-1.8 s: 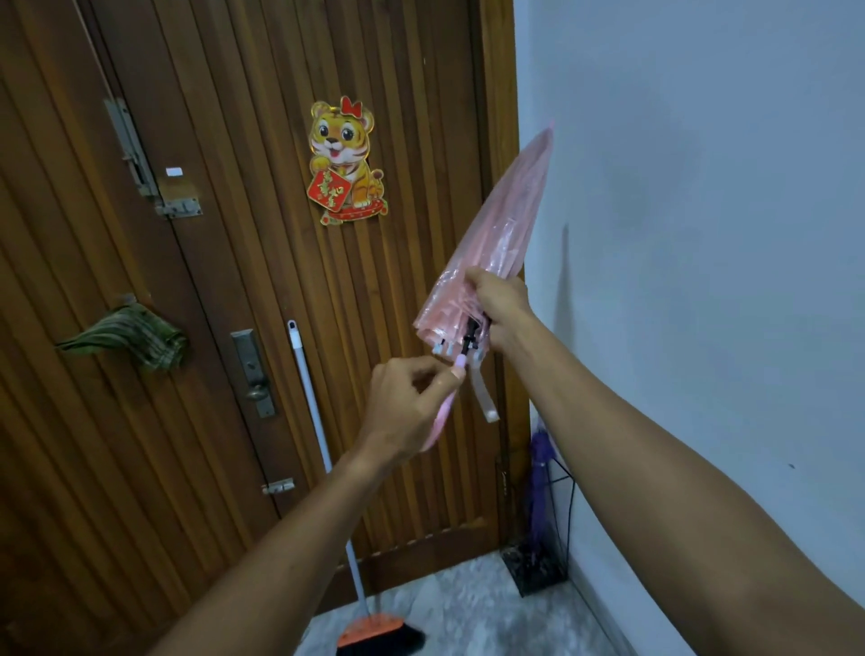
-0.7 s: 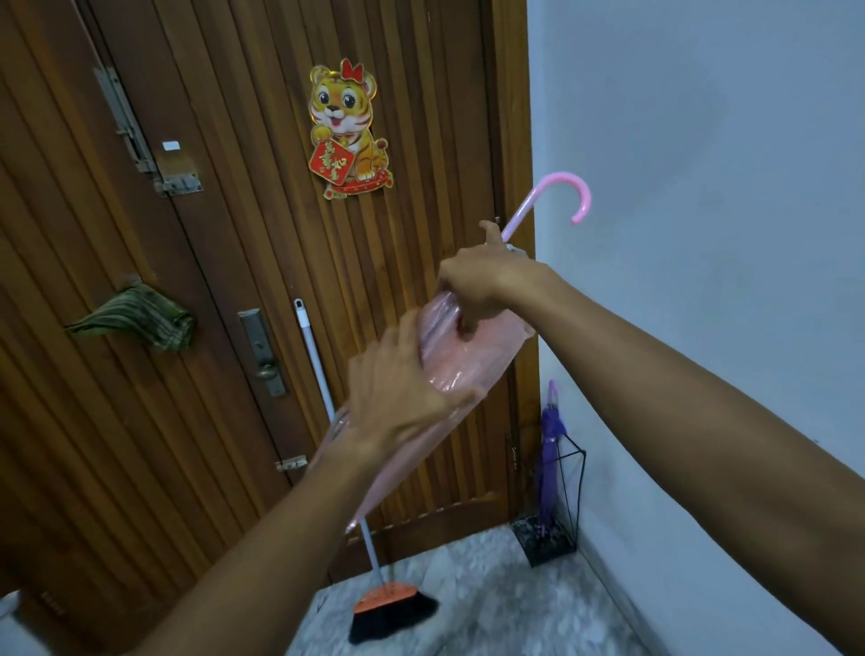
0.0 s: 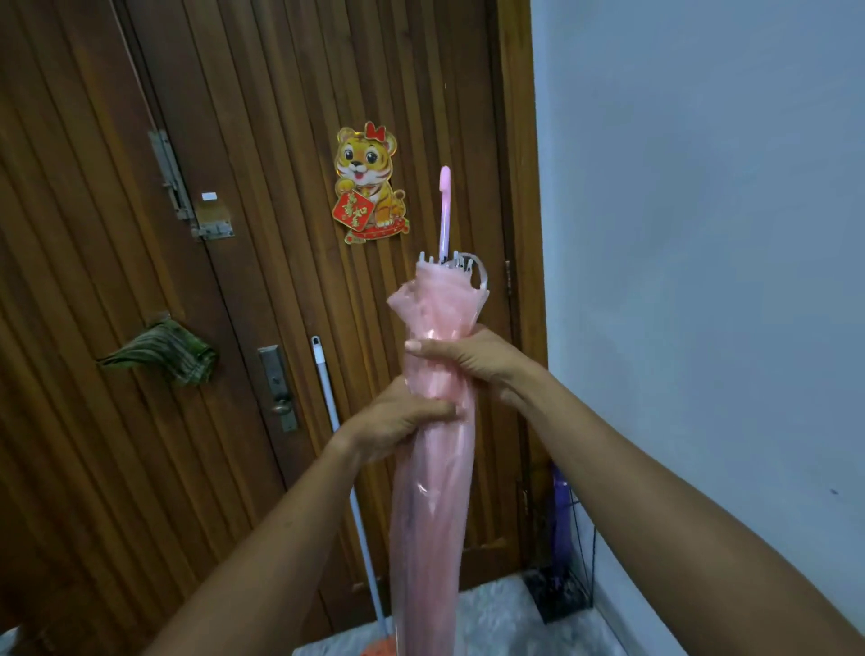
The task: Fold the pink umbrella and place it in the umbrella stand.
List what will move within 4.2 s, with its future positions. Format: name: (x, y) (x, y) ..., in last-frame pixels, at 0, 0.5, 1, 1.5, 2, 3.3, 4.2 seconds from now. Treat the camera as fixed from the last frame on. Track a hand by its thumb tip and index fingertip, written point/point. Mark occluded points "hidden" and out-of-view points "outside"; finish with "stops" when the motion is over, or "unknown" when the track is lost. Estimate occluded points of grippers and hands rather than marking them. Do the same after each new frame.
pink umbrella: (438, 413) (443, 388) (418, 405) (413, 404) (398, 421) (411, 411) (412, 387)
left hand: (463, 410)/(464, 377) (478, 396)/(458, 373) (447, 404)/(435, 379) (448, 406)/(430, 380) (431, 411)/(418, 386) (441, 390)/(439, 390) (412, 330)/(421, 359)
right hand: (410, 346)/(420, 337) (397, 345)/(414, 326) (437, 246)/(436, 246) (416, 222)/(418, 238) (500, 265)/(493, 261) (465, 215)/(463, 217) (428, 290)/(438, 294)

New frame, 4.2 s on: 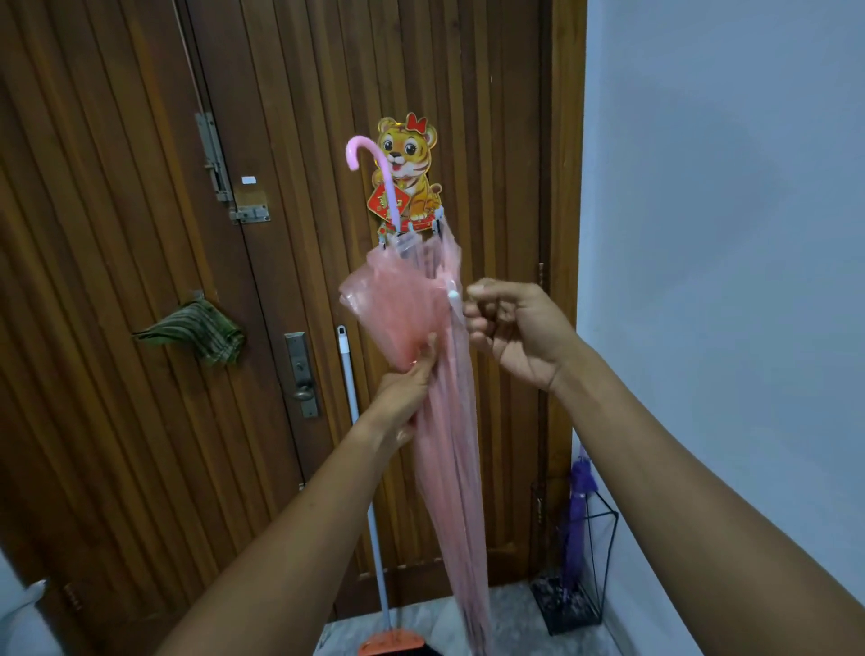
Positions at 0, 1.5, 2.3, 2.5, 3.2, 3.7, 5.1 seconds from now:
pink umbrella: (441, 392) (435, 399) (438, 405) (431, 412) (413, 417) (412, 408) (453, 421)
left hand: (445, 334)/(448, 362) (435, 364)/(434, 363) (452, 382)/(451, 383) (445, 390)/(456, 398) (409, 377)/(427, 365) (407, 359)/(423, 350) (481, 386)/(475, 366)
right hand: (466, 294)/(477, 299) (478, 273)/(471, 282) (482, 276)/(480, 283) (477, 270)/(476, 275) (507, 235)/(508, 244) (424, 314)/(433, 335) (453, 325)/(479, 318)

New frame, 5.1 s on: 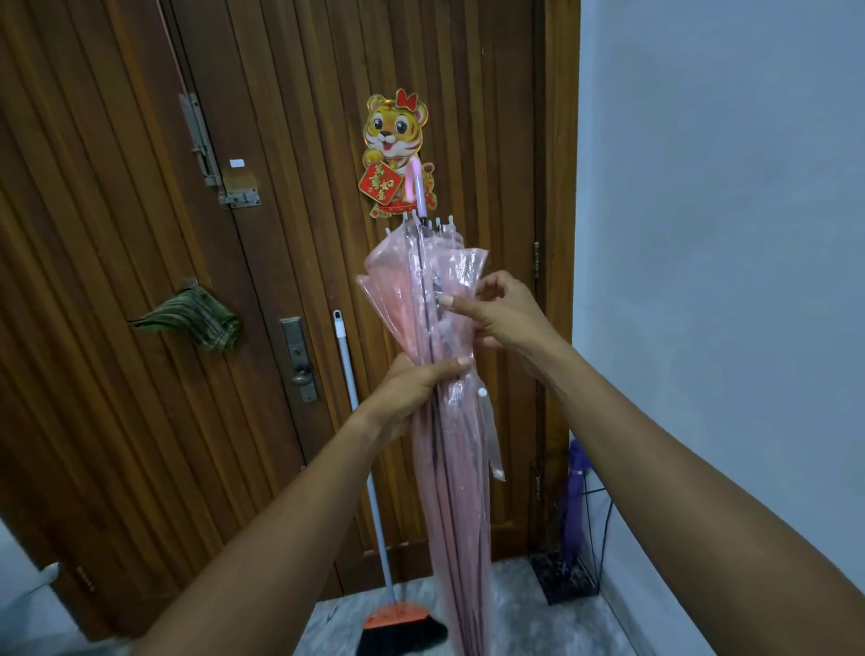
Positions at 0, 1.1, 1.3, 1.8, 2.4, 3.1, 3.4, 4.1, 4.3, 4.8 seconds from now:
pink umbrella: (443, 399) (402, 390) (401, 393) (403, 384) (455, 370) (422, 379) (443, 401) (416, 387) (427, 401) (419, 373)
left hand: (471, 363)/(465, 345) (430, 369)/(424, 343) (428, 370)/(423, 347) (414, 379)/(432, 357) (472, 390)/(459, 356) (423, 395)/(461, 375) (443, 379)/(450, 379) (421, 402)/(452, 377) (441, 402)/(482, 394) (443, 399)/(441, 390)
right hand: (441, 303)/(468, 297) (446, 329)/(446, 344) (453, 338)/(455, 336) (441, 328)/(443, 335) (441, 324)/(454, 299) (446, 334)/(439, 332) (439, 336)/(448, 324) (446, 338)/(442, 350) (445, 334)/(444, 346) (447, 335)/(448, 346)

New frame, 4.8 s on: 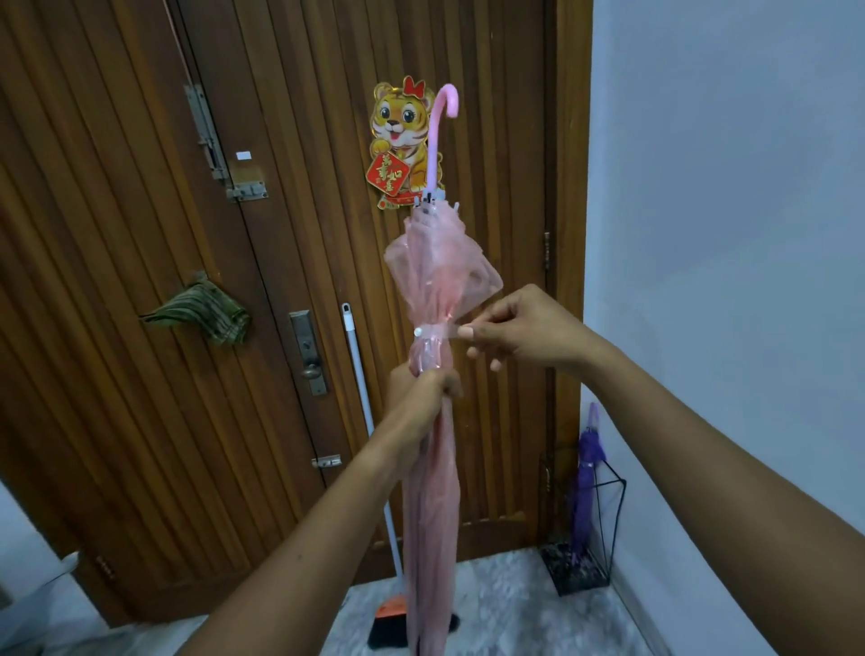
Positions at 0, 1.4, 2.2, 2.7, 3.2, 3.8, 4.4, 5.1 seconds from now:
pink umbrella: (432, 365) (438, 377) (445, 377) (451, 372) (451, 367) (474, 369) (498, 334) (538, 331)
left hand: (457, 391)/(455, 383) (464, 393)/(457, 348) (454, 373)/(445, 326) (453, 373)/(458, 328) (458, 371)/(472, 334) (478, 372)/(486, 338) (490, 344)/(491, 340) (536, 352)/(536, 344)
right hand: (461, 327)/(462, 338) (460, 329)/(455, 325) (471, 328)/(472, 323) (477, 336)/(469, 331) (473, 328)/(476, 323) (485, 330)/(485, 318) (498, 351)/(496, 328) (549, 341)/(549, 336)

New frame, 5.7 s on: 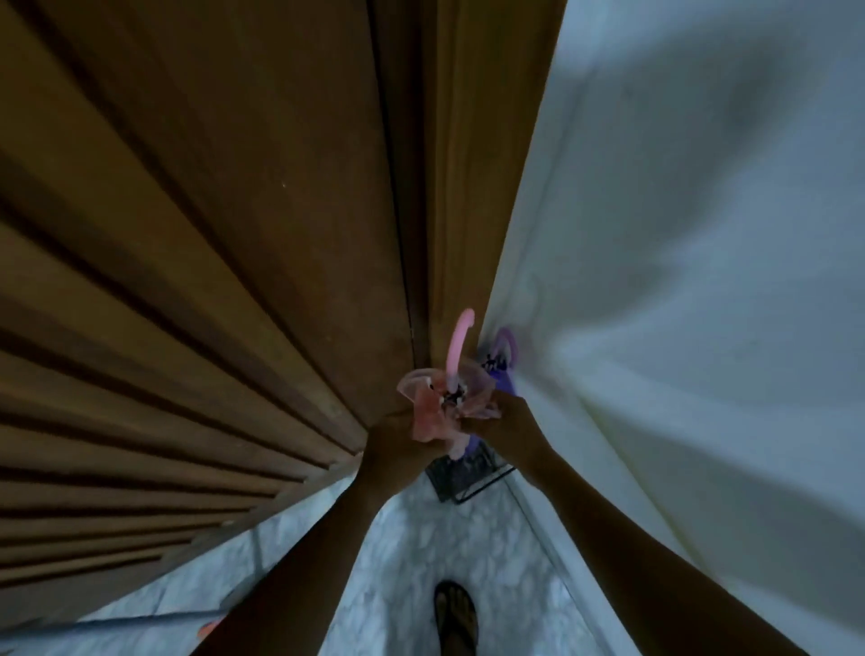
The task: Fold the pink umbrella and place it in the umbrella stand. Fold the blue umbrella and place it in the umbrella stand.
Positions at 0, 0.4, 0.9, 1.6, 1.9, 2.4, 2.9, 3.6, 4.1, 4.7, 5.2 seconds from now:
pink umbrella: (449, 403) (454, 432) (459, 423) (469, 403) stops
left hand: (455, 446)/(448, 424) (447, 431)/(445, 420) (436, 436)/(418, 413) outside unknown
right hand: (458, 432)/(464, 417) (444, 422)/(452, 407) (449, 430)/(483, 404) outside unknown

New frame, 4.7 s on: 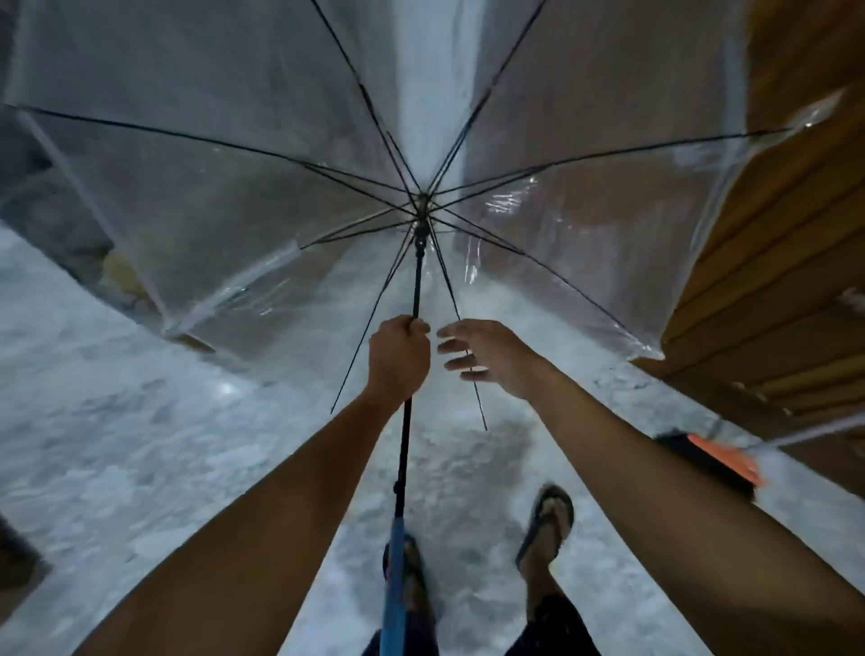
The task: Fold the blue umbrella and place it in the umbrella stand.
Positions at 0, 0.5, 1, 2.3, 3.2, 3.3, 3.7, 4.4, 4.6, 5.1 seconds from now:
translucent blue umbrella: (420, 230) outside hidden hidden hidden hidden hidden hidden hidden hidden
left hand: (413, 325)/(429, 331) (762, 410)/(704, 437) unknown
right hand: (447, 329)/(438, 340) outside unknown

